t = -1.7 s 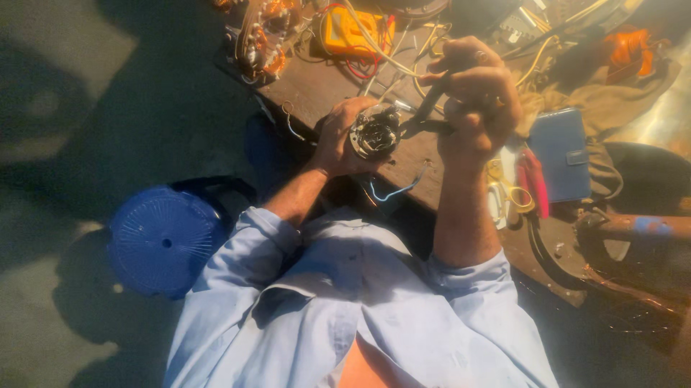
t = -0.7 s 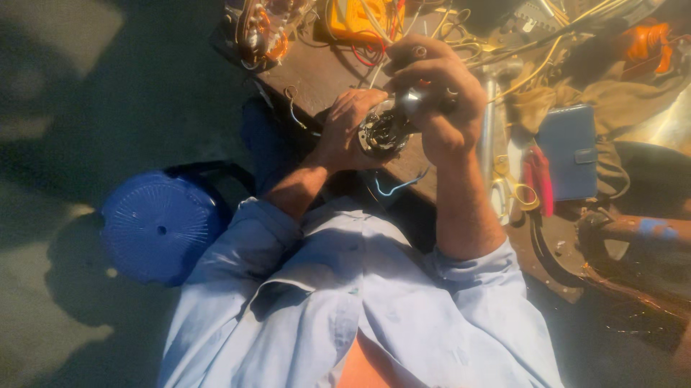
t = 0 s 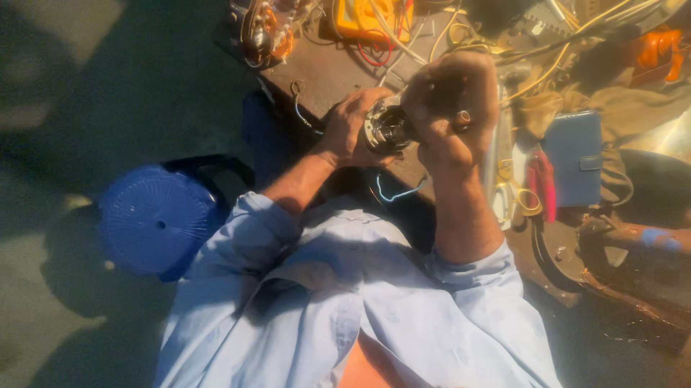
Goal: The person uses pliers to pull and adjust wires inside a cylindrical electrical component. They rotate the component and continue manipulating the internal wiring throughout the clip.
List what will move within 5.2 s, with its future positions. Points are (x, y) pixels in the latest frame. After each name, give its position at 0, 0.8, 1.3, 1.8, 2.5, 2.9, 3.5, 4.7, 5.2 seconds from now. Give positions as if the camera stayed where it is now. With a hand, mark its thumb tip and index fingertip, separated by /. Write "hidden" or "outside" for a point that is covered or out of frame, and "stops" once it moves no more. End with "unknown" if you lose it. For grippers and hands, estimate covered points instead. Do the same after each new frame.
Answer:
cylindrical motor stator with wires: (387, 127) (388, 125) (414, 141) (393, 119) (384, 122) (391, 118) (396, 121) stops
black-handled pliers: (432, 108) (439, 129) (452, 189) (468, 195) (440, 169) (434, 149) (433, 158) (433, 122) (430, 129)
left hand: (399, 150)/(389, 92) (396, 150)/(388, 91) (407, 162)/(430, 110) (403, 151)/(392, 87) (382, 157)/(389, 92) (385, 156)/(404, 93) (391, 153)/(406, 92) stops
right hand: (418, 103)/(442, 74) (492, 128)/(513, 91) (493, 212)/(495, 186) (517, 235)/(498, 207) (450, 201)/(450, 190) (464, 180)/(454, 155) (448, 187)/(455, 176) (463, 123)/(462, 118) (464, 147)/(457, 137)

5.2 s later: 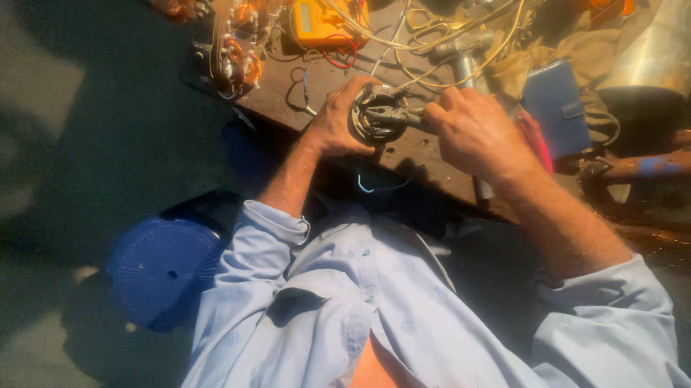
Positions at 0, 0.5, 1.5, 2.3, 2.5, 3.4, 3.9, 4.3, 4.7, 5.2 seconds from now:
black-handled pliers: (412, 115) (447, 132) (411, 101) (468, 142) (463, 144) (455, 165) (441, 159) (428, 134) (419, 137) (420, 142)
left hand: (377, 146)/(378, 86) (376, 147)/(379, 87) (386, 139)/(383, 86) (371, 149)/(374, 111) (372, 148)/(370, 114) (378, 124)/(366, 122) (376, 142)/(366, 126) stops
right hand: (449, 125)/(440, 117) (477, 148)/(465, 135) (438, 102)/(453, 99) (479, 174)/(474, 157) (469, 170)/(468, 155) (445, 186)/(456, 176) (435, 190)/(436, 172) (447, 159)/(438, 136) (436, 156)/(441, 141) (429, 163)/(436, 148)

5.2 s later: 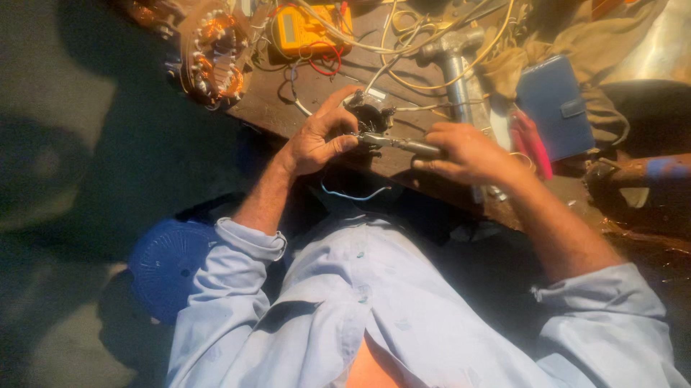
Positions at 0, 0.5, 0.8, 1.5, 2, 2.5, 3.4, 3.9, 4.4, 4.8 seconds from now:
black-handled pliers: (406, 145) (409, 145) (407, 144) (404, 156) (435, 129) (430, 123) (417, 113) stops
red-handled cutting shears: (527, 137) (527, 137) (527, 137) (527, 137) (527, 137) (527, 137) (529, 151) (375, 189) (381, 186) (376, 180)
left hand: (356, 144)/(354, 135) (352, 143)/(351, 134) (352, 144)/(349, 134) (355, 144)/(353, 129) (356, 146)/(351, 125) (370, 155)/(347, 90) (341, 160)/(331, 123) (371, 177)/(379, 171) (361, 158)/(338, 132) (366, 144)/(346, 80)
right hand: (420, 167)/(428, 151) (431, 165)/(428, 144) (431, 164)/(428, 144) (408, 171)/(418, 163) (429, 157)/(434, 146) (432, 154)/(445, 134) (576, 185)/(569, 159) (408, 184)/(368, 191) (375, 204)/(361, 204) (369, 214)/(360, 204)

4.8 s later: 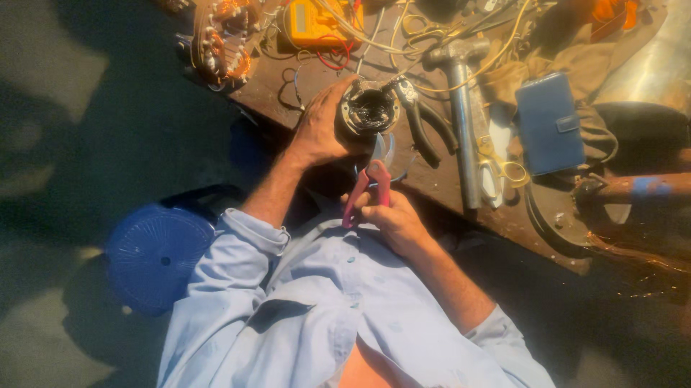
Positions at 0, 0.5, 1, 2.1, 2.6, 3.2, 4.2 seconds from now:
cylindrical motor stator with wires: (369, 110) (368, 111) (369, 118) (365, 118) (363, 116) (363, 119) (362, 127)
red-handled cutting shears: (376, 177) (378, 178) (380, 183) (390, 168) (379, 145) (366, 150) (370, 173)
left hand: (367, 142)/(354, 75) (371, 144)/(358, 81) (373, 141)/(358, 87) (375, 137)/(355, 85) (370, 153)/(355, 95) (370, 152)/(350, 87) (370, 149)/(363, 95)
right hand: (365, 211)/(356, 201) (376, 205)/(357, 194) (388, 205)/(364, 213) (401, 180)/(405, 167) (394, 154)/(380, 151) (386, 197)/(347, 157) (374, 218)/(346, 190)

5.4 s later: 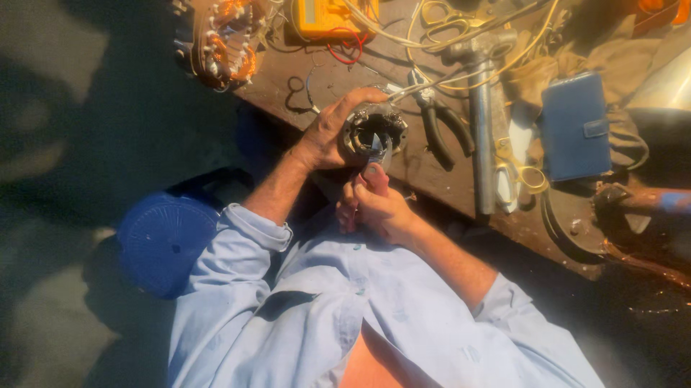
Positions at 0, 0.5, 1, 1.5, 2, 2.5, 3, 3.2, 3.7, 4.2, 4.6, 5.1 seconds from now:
cylindrical motor stator with wires: (374, 131) (375, 134) (374, 132) (375, 115) (383, 117) (382, 116) (381, 112) (375, 110) (386, 113) stops
red-handled cutting shears: (375, 177) (375, 179) (375, 176) (402, 182) (433, 133) (420, 123) (422, 115) (420, 108) (439, 163) (390, 177) (400, 177) (382, 170)
left hand: (378, 149)/(380, 97) (380, 151)/(382, 99) (379, 149)/(380, 96) (378, 150)/(369, 78) (392, 145)/(384, 118) (389, 147)/(387, 129) (358, 130)/(358, 121) (355, 133)/(358, 123) (382, 146)/(384, 106) (390, 136)/(375, 68) (385, 141)/(377, 81) (385, 140)/(376, 79)
right hand: (360, 190)/(359, 196) (356, 196)/(361, 192) (361, 186)/(359, 200) (377, 196)/(380, 200) (387, 150)/(412, 122) (375, 141)/(406, 94) (374, 146)/(400, 89) (374, 146)/(400, 90) (413, 179)/(406, 165) (380, 201)/(367, 179) (400, 201)/(376, 182) (368, 191)/(356, 178)

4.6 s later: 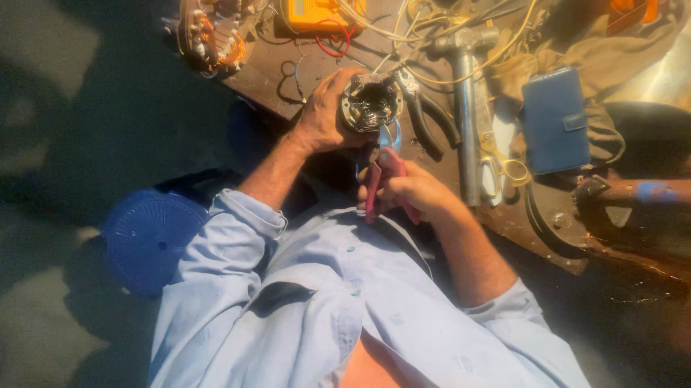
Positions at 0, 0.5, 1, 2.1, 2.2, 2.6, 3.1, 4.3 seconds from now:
red-handled cutting shears: (388, 168) (370, 164) (384, 173) (380, 168) (384, 165) (379, 163) stops
right hand: (387, 192)/(364, 174) (356, 184)/(345, 171) (379, 189)/(357, 174) (371, 170)/(359, 173) (372, 164)/(363, 173) (366, 159)/(359, 174) (365, 179)/(351, 164) (372, 185)/(360, 171)

